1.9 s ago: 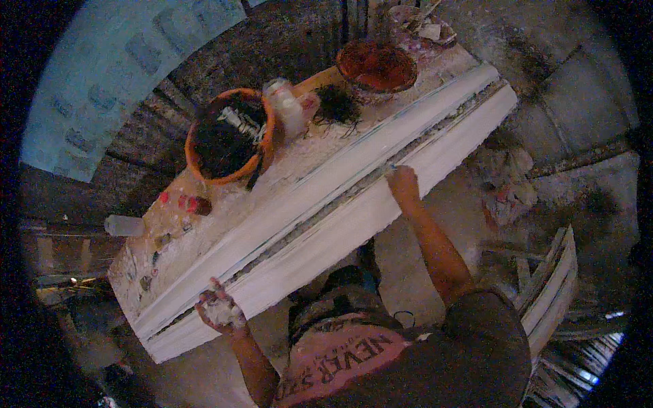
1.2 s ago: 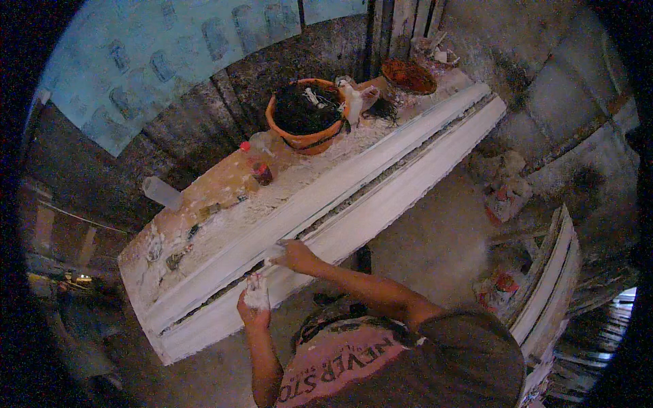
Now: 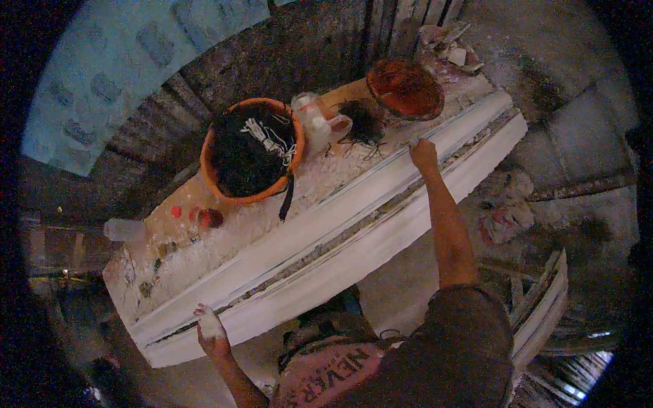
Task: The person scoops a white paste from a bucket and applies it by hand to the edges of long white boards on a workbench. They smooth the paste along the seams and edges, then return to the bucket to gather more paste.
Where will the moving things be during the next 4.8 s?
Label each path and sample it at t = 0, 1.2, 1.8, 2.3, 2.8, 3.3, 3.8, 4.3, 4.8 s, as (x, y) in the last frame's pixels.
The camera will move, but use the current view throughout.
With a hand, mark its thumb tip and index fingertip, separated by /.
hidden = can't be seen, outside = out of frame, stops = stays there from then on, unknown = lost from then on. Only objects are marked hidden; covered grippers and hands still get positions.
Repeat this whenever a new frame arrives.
small flat scraper with blue edge: (415, 142) (222, 300) (298, 252) (329, 235) (314, 245) (301, 270) (283, 300) (268, 302) (261, 291)
lump of white putty: (210, 325) (214, 327) (298, 284) (320, 260) (313, 264) (305, 290) (287, 322) (274, 326) (264, 312)
left hand: (198, 322)/(195, 312) (198, 318)/(209, 310) (283, 262)/(292, 255) (325, 246)/(303, 243) (315, 248)/(294, 248) (283, 277)/(289, 268) (266, 311)/(272, 301) (256, 316)/(265, 305) (253, 308)/(264, 294)
right hand: (409, 146)/(418, 145) (221, 313)/(223, 289) (307, 276)/(297, 269) (356, 227)/(351, 224) (400, 184)/(397, 167) (386, 187)/(387, 168) (365, 198)/(372, 176) (281, 328)/(268, 321) (278, 331)/(271, 326)

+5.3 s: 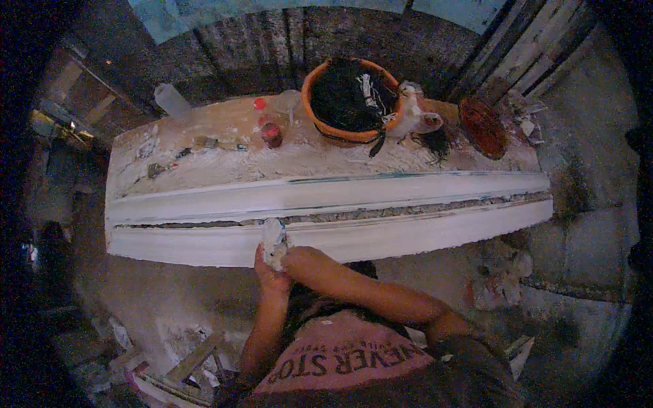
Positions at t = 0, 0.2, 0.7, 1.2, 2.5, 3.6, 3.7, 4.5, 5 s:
small flat scraper with blue edge: (274, 232) (240, 231) (229, 315) (244, 321) (240, 275) (249, 235) (270, 228) (407, 203) (471, 173)
lump of white putty: (273, 255) (250, 253) (246, 328) (259, 331) (251, 292) (253, 256) (270, 250) (347, 217) (310, 276)
left hand: (258, 244)/(271, 232) (231, 249)/(241, 235) (225, 327)/(221, 312) (240, 333)/(237, 319) (230, 287)/(233, 271) (236, 244)/(246, 234) (251, 236)/(263, 226) (336, 195)/(344, 195) (268, 245)/(277, 213)
right hand: (292, 271)/(293, 269) (326, 240)/(324, 234) (327, 191)/(316, 183) (311, 213)/(307, 191) (280, 217)/(281, 188) (367, 195)/(382, 179) (340, 206)/(350, 184) (412, 208)/(409, 201) (467, 174)/(473, 175)

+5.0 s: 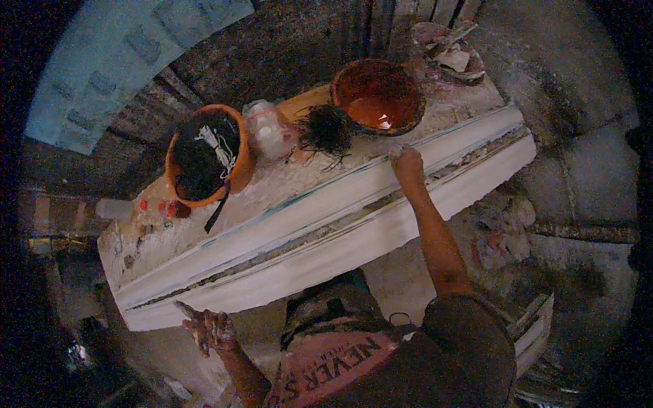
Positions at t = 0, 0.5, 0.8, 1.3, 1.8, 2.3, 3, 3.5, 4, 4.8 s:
small flat scraper with blue edge: (397, 151) (304, 194) (231, 226) (173, 249) (191, 287) (193, 262) (197, 231) (154, 250) (135, 265) (114, 276)
lump of white putty: (220, 331) (193, 334) (182, 341) (176, 336) (162, 298) (162, 346) (180, 377) (164, 368) (136, 350) (127, 317)
left hand: (181, 317)/(176, 294) (171, 327)/(169, 306) (166, 333)/(167, 320) (164, 329)/(164, 316) (155, 295)/(154, 283) (145, 338)/(140, 326) (168, 378)/(162, 369) (155, 369)/(151, 361) (129, 346)/(128, 339) (122, 311)/(123, 307)
right hand: (391, 155)/(402, 152) (299, 200)/(312, 196) (228, 234)/(236, 228) (171, 255)/(178, 248) (201, 286)/(190, 280) (387, 155)/(391, 146) (198, 234)/(201, 232) (155, 253)/(159, 251) (136, 269)/(138, 267) (113, 282)/(116, 278)

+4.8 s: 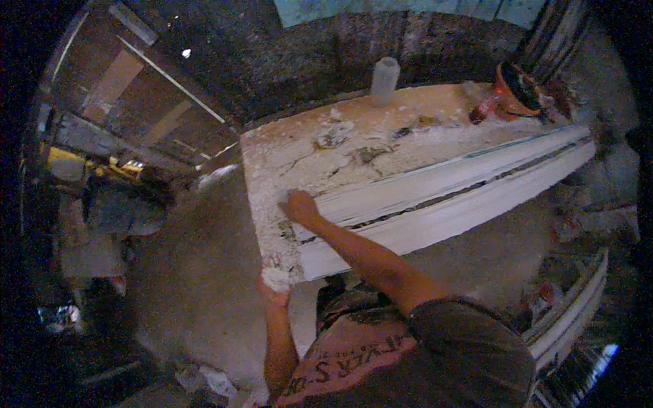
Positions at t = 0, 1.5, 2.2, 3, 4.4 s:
small flat scraper with blue edge: (286, 198) (385, 187) (254, 228) (412, 155) (545, 155)
lump of white putty: (276, 277) hidden (256, 237) (300, 283) (425, 285)
left hand: (264, 267)/(271, 258) (275, 212)/(281, 211) (250, 223)/(259, 217) (275, 270)/(281, 255) (410, 277)/(404, 253)
right hand: (279, 209)/(287, 202) (378, 189)/(388, 187) (267, 241)/(256, 227) (407, 165)/(412, 162) (543, 158)/(545, 157)

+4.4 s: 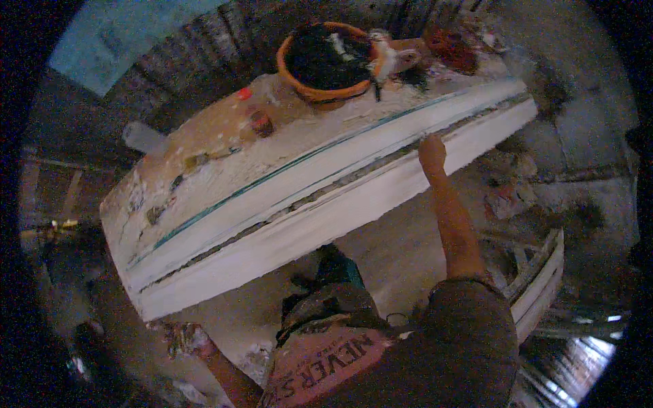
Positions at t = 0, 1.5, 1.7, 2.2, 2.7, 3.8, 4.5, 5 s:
small flat scraper with blue edge: (423, 138) (189, 293) (227, 263) (322, 199) (214, 258) (178, 285) (231, 240) (168, 275)
lump of white putty: (191, 340) (192, 299) (183, 282) (166, 296) (150, 314) (126, 312) (112, 348) (118, 335)
left hand: (170, 334)/(163, 316) (185, 289)/(190, 277) (172, 274)/(175, 262) (157, 291)/(158, 279) (142, 309)/(142, 299) (120, 311)/(120, 304) (100, 349)/(95, 344) (109, 329)/(107, 322)
right hand: (419, 143)/(424, 140) (199, 295)/(188, 284) (237, 271)/(229, 258) (313, 207)/(327, 203) (211, 266)/(220, 262) (187, 292)/(181, 281) (229, 248)/(234, 244) (172, 283)/(170, 277)

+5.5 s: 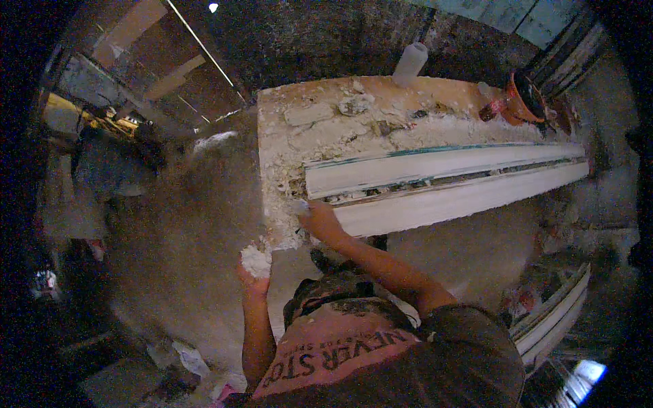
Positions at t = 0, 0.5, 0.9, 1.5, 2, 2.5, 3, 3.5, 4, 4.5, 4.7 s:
small flat scraper with blue edge: (301, 207) (300, 223) (321, 183) (351, 184) (466, 161) (413, 233) (325, 223) (317, 227) (350, 249) (320, 228) (332, 227)
lump of white putty: (256, 260) (286, 238) (292, 265) (366, 317) (393, 264) (395, 246) (370, 297) (370, 295) (364, 257) (355, 248) (371, 244)
left hand: (263, 250)/(263, 247) (272, 228)/(279, 217) (272, 274)/(269, 261) (353, 329)/(348, 319) (392, 257)/(385, 254) (386, 240)/(391, 229) (351, 300)/(355, 285) (352, 301)/(352, 283) (347, 260)/(351, 244) (341, 248)/(340, 239) (358, 245)/(356, 233)
right hand: (299, 215)/(308, 211) (321, 233)/(301, 223) (328, 188)/(325, 181) (351, 183)/(347, 178) (471, 166)/(461, 156) (425, 220)/(411, 229) (334, 225)/(321, 220) (320, 223)/(313, 224) (364, 242)/(348, 245) (328, 224)/(315, 225) (339, 221)/(330, 224)

